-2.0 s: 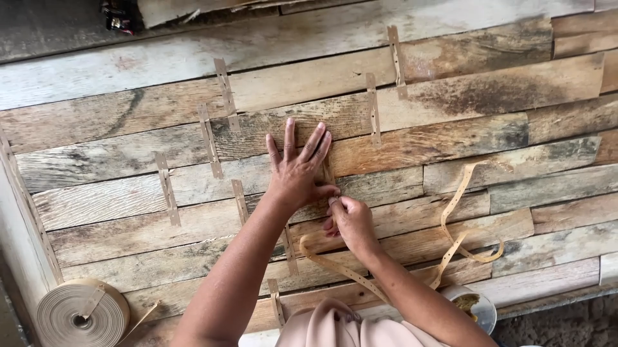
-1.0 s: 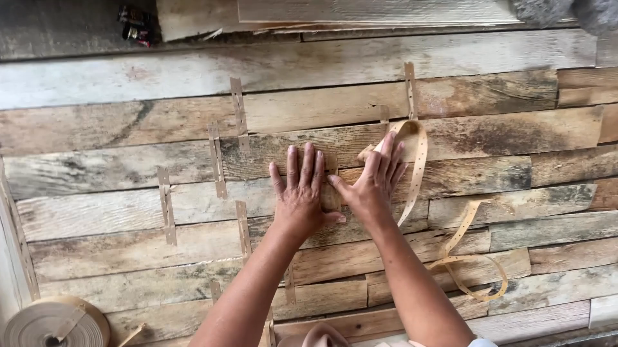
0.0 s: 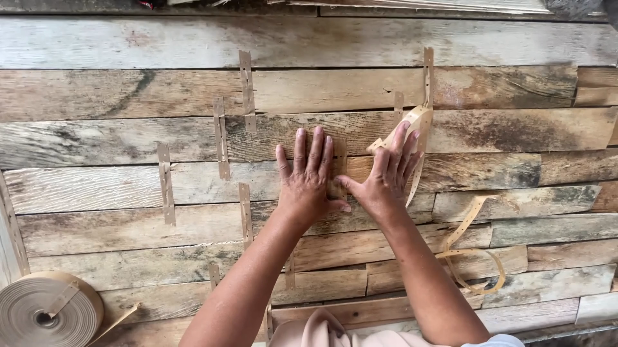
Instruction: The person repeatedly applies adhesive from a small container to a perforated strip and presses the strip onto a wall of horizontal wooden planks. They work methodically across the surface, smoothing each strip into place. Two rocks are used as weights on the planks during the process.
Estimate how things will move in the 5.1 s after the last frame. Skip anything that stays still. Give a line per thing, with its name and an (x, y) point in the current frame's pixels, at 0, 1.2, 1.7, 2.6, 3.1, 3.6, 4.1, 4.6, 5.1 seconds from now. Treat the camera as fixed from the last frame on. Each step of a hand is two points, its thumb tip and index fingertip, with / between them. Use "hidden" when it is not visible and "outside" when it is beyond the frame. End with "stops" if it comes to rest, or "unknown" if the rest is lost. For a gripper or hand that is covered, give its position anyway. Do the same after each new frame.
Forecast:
perforated brown paper tape strip: (421, 159) (410, 135) (417, 169) (391, 133) outside outside outside outside outside
left hand: (348, 213)/(329, 140) (309, 175)/(302, 133) (308, 174)/(297, 135) (304, 186)/(308, 139) outside outside outside outside outside
right hand: (333, 180)/(370, 152) (330, 99)/(346, 84) (318, 146)/(331, 125) (359, 82)/(367, 53) outside outside outside outside outside/(441, 344)

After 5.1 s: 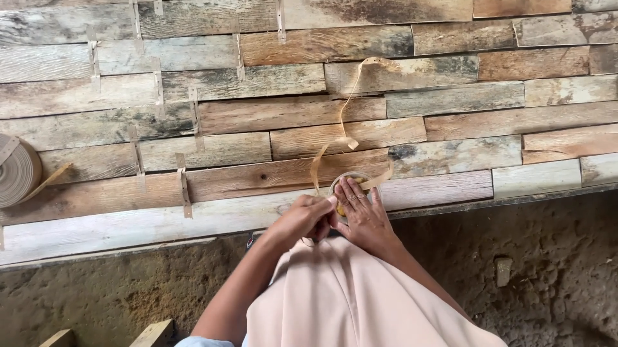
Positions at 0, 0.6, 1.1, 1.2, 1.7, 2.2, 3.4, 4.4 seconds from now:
perforated brown paper tape strip: (333, 196) (224, 181) (174, 209) (215, 211) (286, 168) (283, 176) (327, 115) (330, 122)
left hand: (335, 205)/(339, 224) (222, 244)/(271, 201) outside (90, 135)/(129, 161) (280, 199)/(297, 194) (285, 126)/(309, 121) (309, 70)/(311, 41) (308, 70)/(328, 47)
right hand: (334, 223)/(337, 189) (298, 186)/(303, 133) (294, 257)/(284, 244) (309, 270)/(301, 254) (289, 122)/(285, 119) (322, 118)/(329, 114) (325, 69)/(320, 77) (328, 92)/(323, 103)

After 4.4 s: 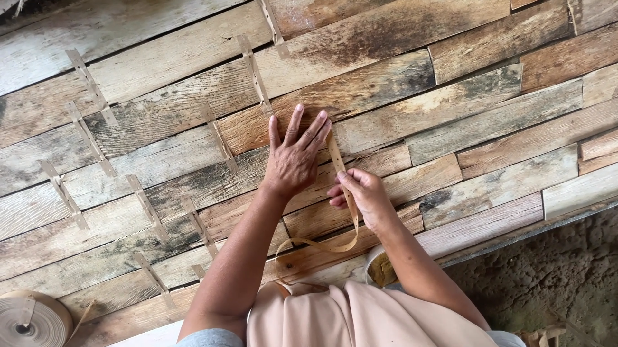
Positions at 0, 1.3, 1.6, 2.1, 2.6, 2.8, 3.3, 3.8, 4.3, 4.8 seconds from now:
perforated brown paper tape strip: (353, 214) (350, 220) (351, 226) (340, 238) (322, 208) (324, 204) (332, 197) (324, 213) (327, 213) (316, 291)
left hand: (312, 153)/(331, 121) (339, 163)/(331, 119) (340, 171)/(331, 118) (339, 176)/(330, 119) (339, 174)/(319, 114) (339, 176)/(318, 115) (340, 174)/(320, 115) (339, 180)/(323, 116) (333, 157)/(320, 116) (362, 242)/(362, 217)
right hand: (342, 172)/(338, 180) (335, 173)/(332, 183) (335, 178)/(332, 188) (335, 181)/(334, 193) (323, 135)/(361, 117) (319, 130)/(358, 109) (314, 113)/(359, 88) (332, 160)/(357, 123) (343, 170)/(364, 147) (345, 234)/(326, 214)

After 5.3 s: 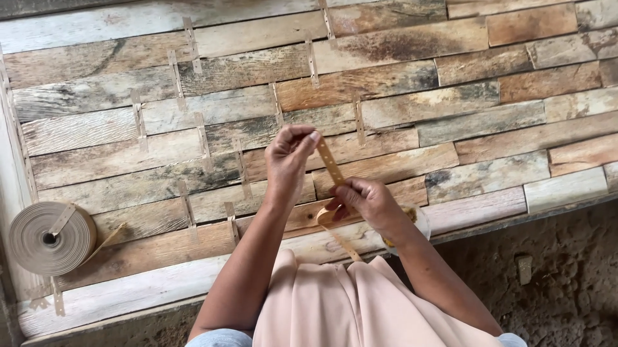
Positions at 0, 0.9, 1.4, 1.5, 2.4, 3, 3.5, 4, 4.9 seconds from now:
perforated brown paper tape strip: (335, 175) (397, 305) (430, 327) (431, 320) (415, 230) (417, 215) (398, 294) (389, 230) (353, 178)
small clear plastic container with yellow sponge: (410, 227) (410, 227) (410, 227) (410, 227) (410, 227) (410, 227) (429, 215) (443, 216) (443, 216)
left hand: (318, 134)/(314, 129) (409, 299)/(396, 175) (451, 316)/(458, 203) (455, 311)/(460, 199) (396, 249)/(396, 265) (400, 257)/(402, 272) (381, 293)/(398, 294) (381, 270)/(386, 258) (303, 205)/(296, 181)
right hand: (339, 190)/(331, 193) (404, 297)/(405, 292) (465, 325)/(456, 330) (466, 319)/(461, 319) (535, 181)/(564, 151) (404, 254)/(390, 228) (415, 242)/(415, 216) (384, 192)/(370, 185) (338, 195)/(344, 188)

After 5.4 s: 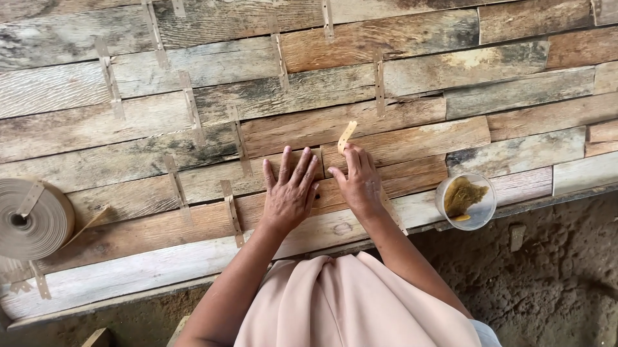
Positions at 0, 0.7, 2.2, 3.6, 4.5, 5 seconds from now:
perforated brown paper tape strip: (346, 140) (347, 138) (327, 178) (382, 229) (331, 193) (345, 144)
left hand: (316, 187)/(317, 158) (318, 185)/(315, 154) (310, 182)/(321, 141) (330, 179)/(325, 136) (330, 194)/(323, 135) (326, 191)/(314, 130)
right hand: (329, 171)/(342, 157) (332, 161)/(343, 153) (327, 190)/(324, 195) (325, 188)/(321, 197) (327, 198)/(323, 206) (321, 162)/(346, 151)

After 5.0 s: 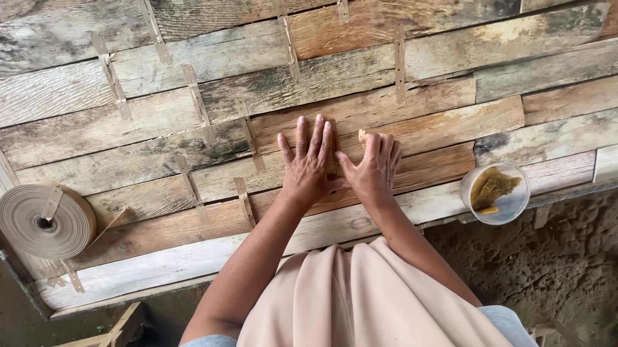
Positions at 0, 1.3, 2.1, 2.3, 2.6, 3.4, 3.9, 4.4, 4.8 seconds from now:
perforated brown paper tape strip: (363, 137) (369, 143) (366, 91) (388, 211) (386, 218) (373, 166) (375, 169) (391, 170) (388, 172)
left hand: (343, 186)/(329, 123) (347, 194)/(331, 126) (349, 193)/(331, 126) (349, 193)/(332, 125) (348, 193)/(334, 125) (366, 125)/(356, 94) (376, 124)/(371, 94) (311, 128)/(302, 99) (321, 157)/(330, 135)
right hand: (338, 156)/(364, 145) (336, 179)/(367, 146) (324, 120)/(364, 93) (335, 144)/(360, 114) (342, 170)/(362, 134) (345, 193)/(373, 164) (345, 194)/(373, 163) (365, 181)/(381, 163) (367, 178)/(385, 163)

